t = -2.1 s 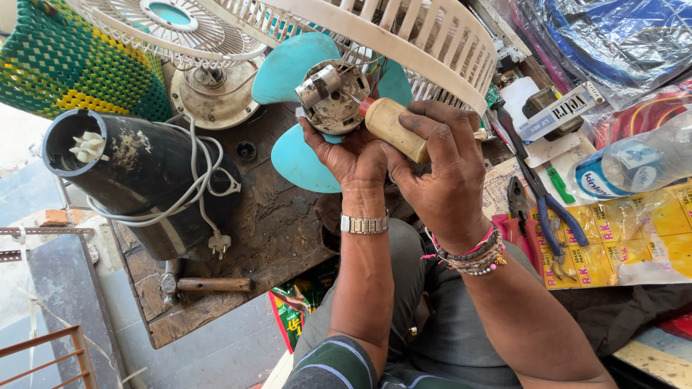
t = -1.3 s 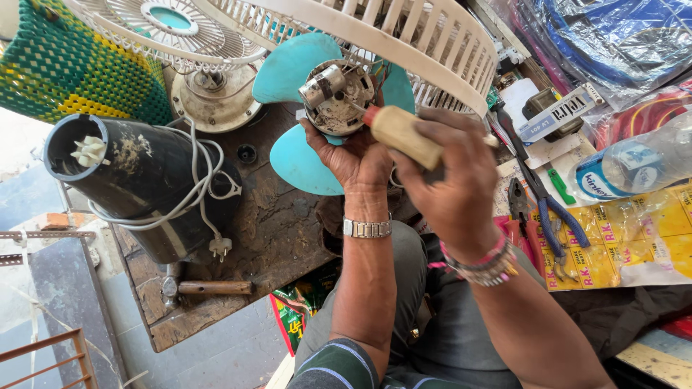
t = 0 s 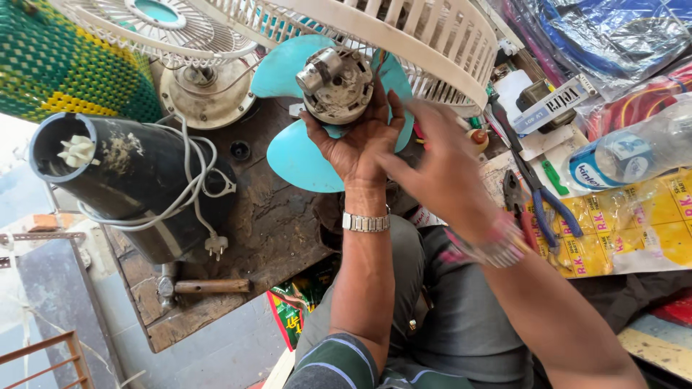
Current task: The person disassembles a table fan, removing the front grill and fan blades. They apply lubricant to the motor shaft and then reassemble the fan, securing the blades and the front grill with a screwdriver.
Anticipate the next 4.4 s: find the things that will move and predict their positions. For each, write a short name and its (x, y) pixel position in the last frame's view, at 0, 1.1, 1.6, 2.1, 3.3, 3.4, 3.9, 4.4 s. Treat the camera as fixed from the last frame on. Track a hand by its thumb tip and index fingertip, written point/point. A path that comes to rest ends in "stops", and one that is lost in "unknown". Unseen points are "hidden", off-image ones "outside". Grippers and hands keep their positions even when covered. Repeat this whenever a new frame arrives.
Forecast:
turquoise three-blade fan propeller: (320, 117) (326, 141) (329, 141) (323, 147) (337, 139) stops
fan motor with attached white grille: (337, 86) (351, 92) (357, 92) (353, 96) (363, 91) stops
left hand: (304, 116)/(344, 79) (209, 157)/(226, 149) (308, 145)/(324, 140) (312, 145)/(326, 135) (307, 130)/(322, 116) (307, 129)/(325, 116) (309, 132)/(319, 114) (337, 147)/(323, 109)
right hand: (383, 161)/(410, 109) (337, 126)/(357, 56) (342, 129)/(359, 56) (339, 132)/(357, 59) (365, 95)/(374, 57) (362, 99)/(374, 57) stops

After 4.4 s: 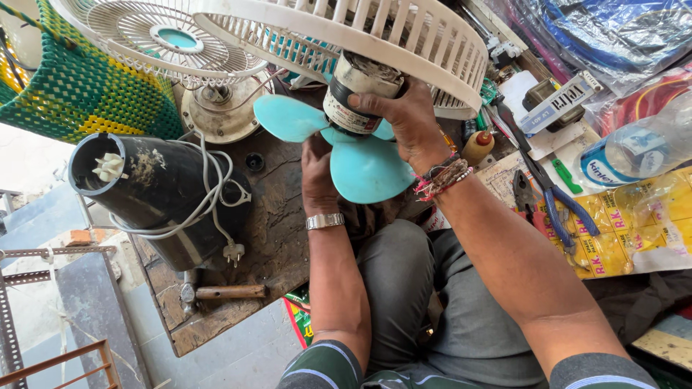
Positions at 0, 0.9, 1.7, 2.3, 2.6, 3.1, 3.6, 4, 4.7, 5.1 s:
left hand: (338, 149)/(325, 113) (314, 145)/(328, 127) (327, 147)/(336, 119) (327, 148)/(333, 120) (330, 151)/(334, 123) (331, 149)/(334, 121) (332, 150)/(335, 122) (334, 149)/(334, 120) (327, 150)/(332, 127) (313, 141)/(334, 124)
right hand: (353, 105)/(369, 63) (353, 105)/(364, 70) (353, 108)/(357, 75) (352, 109)/(358, 76) (351, 112)/(361, 71) (359, 106)/(367, 73) (359, 107)/(366, 71) (363, 102)/(375, 66) (356, 108)/(358, 80) (364, 97)/(368, 75)

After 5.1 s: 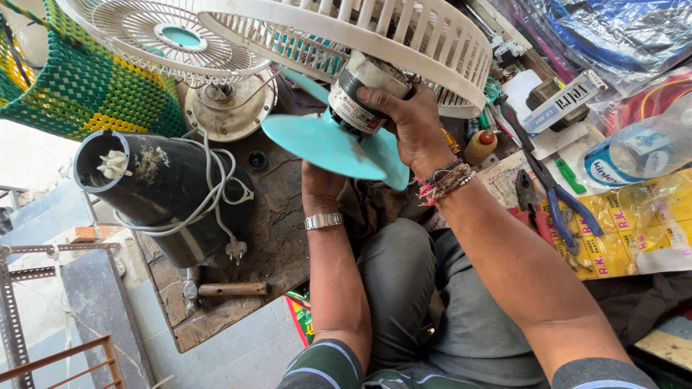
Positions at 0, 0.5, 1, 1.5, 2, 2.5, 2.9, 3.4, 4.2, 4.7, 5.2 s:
fan motor with attached white grille: (367, 94) (368, 95) (368, 93) (367, 95) (365, 96) (362, 98) (360, 98) (356, 95) (351, 91) stops
left hand: (315, 141)/(336, 125) (316, 130)/(325, 118) (340, 135)/(331, 108) (343, 142)/(330, 105) (345, 140)/(332, 108) (339, 145)/(329, 112) (343, 146)/(333, 114) (335, 141)/(324, 110) (335, 138)/(324, 106) (333, 140)/(320, 108) (334, 134)/(320, 105)
right hand: (367, 98)/(371, 76) (365, 97)/(375, 69) (364, 98)/(372, 72) (366, 96)/(378, 67) (364, 100)/(372, 76) (356, 106)/(363, 77) (356, 104)/(365, 74) (369, 138)/(396, 122) (478, 120)/(476, 119) (475, 114)/(482, 114) (602, 161)/(619, 152)

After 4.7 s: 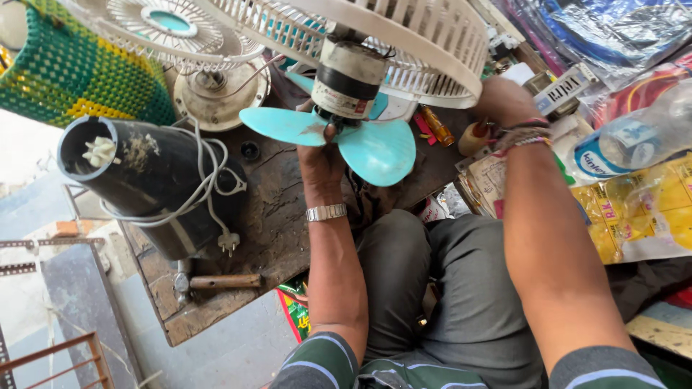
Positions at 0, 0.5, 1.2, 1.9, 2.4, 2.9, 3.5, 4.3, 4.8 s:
fan motor with attached white grille: (348, 80) (347, 77) (350, 75) (352, 76) (357, 78) (361, 77) (332, 74) (338, 76) (339, 75)
black and amber handled screwdriver: hidden (613, 133) (406, 169) (397, 166) (391, 162) (402, 164) (663, 151) (494, 141) (494, 141)
orange handled screwdriver: (437, 126) (437, 126) (437, 126) (437, 126) (437, 126) (437, 126) (437, 126) (427, 118) (430, 143)
right hand: (469, 106)/(476, 107) (599, 146)/(615, 137) (407, 189)/(427, 167) (378, 194)/(424, 163) (398, 194)/(392, 161) (401, 182)/(415, 160) (632, 127)/(661, 121) (424, 147)/(426, 141) (432, 173)/(431, 164)

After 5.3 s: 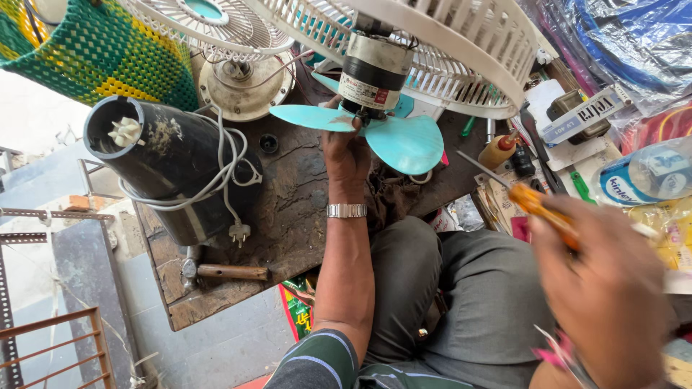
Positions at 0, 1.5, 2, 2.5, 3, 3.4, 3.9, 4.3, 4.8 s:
orange handled screwdriver: (530, 201) (453, 167) (467, 163) (469, 157) (470, 169) (474, 172) (490, 170) (444, 165) (446, 205)
right hand: (543, 231)/(558, 215) (433, 203)/(438, 168) (434, 194)/(471, 138) (455, 178)/(460, 148) (452, 201)/(469, 153) (451, 193)/(458, 165) (484, 196)/(475, 181) (441, 203)/(441, 194) (382, 98)/(394, 65)

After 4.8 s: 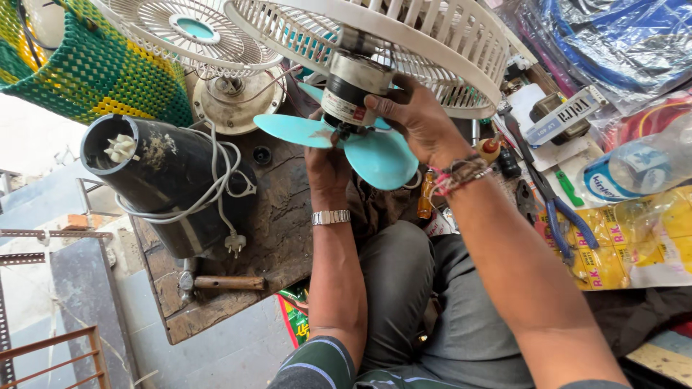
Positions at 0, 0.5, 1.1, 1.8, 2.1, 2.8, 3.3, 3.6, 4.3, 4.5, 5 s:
turquoise three-blade fan propeller: (342, 133) (343, 133) (310, 153) (298, 176) (303, 167) (317, 178) stops
fan motor with attached white grille: (356, 90) (366, 90) (387, 68) (377, 93) (383, 92) (389, 98) stops
left hand: (331, 133)/(326, 105) (345, 141)/(329, 104) (309, 167)/(294, 131) (290, 193)/(285, 177) (310, 203)/(314, 204) (378, 130)/(375, 129) (325, 152)/(329, 152) (358, 155)/(358, 154) (347, 145)/(350, 151) (320, 153)/(322, 158) (196, 194)/(180, 189)
right hand: (364, 105)/(376, 73) (357, 94)/(370, 65) (388, 64)/(390, 50) (397, 73)/(379, 72) (407, 70)/(385, 70) (409, 79)/(386, 83) (403, 84)/(387, 86) (398, 86)/(386, 86) (390, 92)/(389, 84) (397, 89)/(393, 79) (397, 89)/(393, 81)

